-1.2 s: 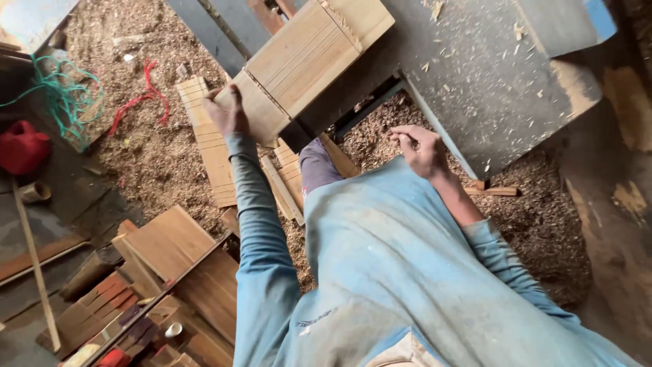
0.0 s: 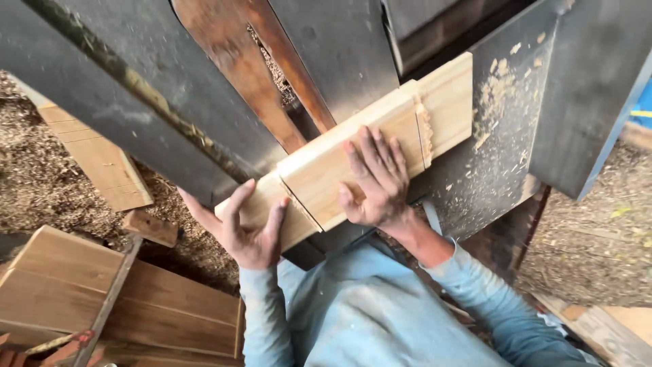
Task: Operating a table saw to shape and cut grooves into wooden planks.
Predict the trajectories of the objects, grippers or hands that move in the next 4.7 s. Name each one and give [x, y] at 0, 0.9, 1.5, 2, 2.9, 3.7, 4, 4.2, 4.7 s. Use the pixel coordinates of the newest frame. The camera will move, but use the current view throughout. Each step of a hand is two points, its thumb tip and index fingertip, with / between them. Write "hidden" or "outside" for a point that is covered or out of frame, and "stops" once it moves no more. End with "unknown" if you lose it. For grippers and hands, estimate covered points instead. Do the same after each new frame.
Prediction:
pale grooved wooden plank: [351, 151] [360, 202] [364, 203] [370, 188] [377, 177] [376, 175] [371, 177] [372, 179] [380, 176]
left hand: [284, 199]/[250, 185] [280, 221]/[251, 219] [285, 232]/[256, 231] [286, 226]/[256, 222] [286, 224]/[259, 219] [288, 225]/[257, 219] [290, 226]/[258, 219] [291, 228]/[259, 223] [297, 232]/[264, 228]
right hand: [344, 183]/[351, 140] [335, 232]/[359, 189] [338, 229]/[359, 193] [338, 222]/[364, 183] [341, 219]/[365, 176] [343, 219]/[367, 170] [343, 216]/[364, 169] [343, 215]/[367, 171] [348, 216]/[372, 170]

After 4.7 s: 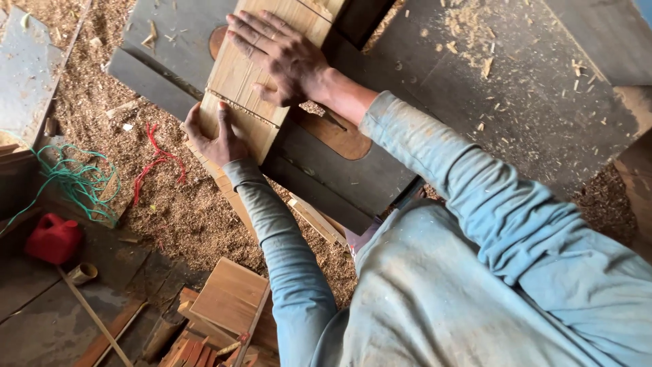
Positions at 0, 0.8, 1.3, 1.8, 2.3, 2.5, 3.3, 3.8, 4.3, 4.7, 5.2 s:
pale grooved wooden plank: [271, 49] [274, 43] [277, 109] [339, 157] [340, 136] [337, 147] [335, 136] [303, 159] [290, 172] [287, 178] [285, 182]
left hand: [220, 105]/[200, 105] [230, 104]/[205, 105] [267, 191]/[253, 193] [350, 240]/[353, 233] [338, 224]/[330, 197] [361, 227]/[309, 216] [277, 206]/[283, 200] [249, 211]/[249, 225] [259, 220]/[266, 237] [258, 225]/[272, 244] [261, 228]/[274, 245]
right hand: [254, 85]/[234, 29] [256, 81]/[233, 24] [315, 187]/[294, 166] [446, 192]/[433, 191] [449, 191]/[435, 185] [441, 193]/[427, 186] [443, 186]/[430, 178] [422, 181]/[415, 156] [405, 187]/[396, 139] [402, 186]/[392, 137] [399, 185]/[386, 137]

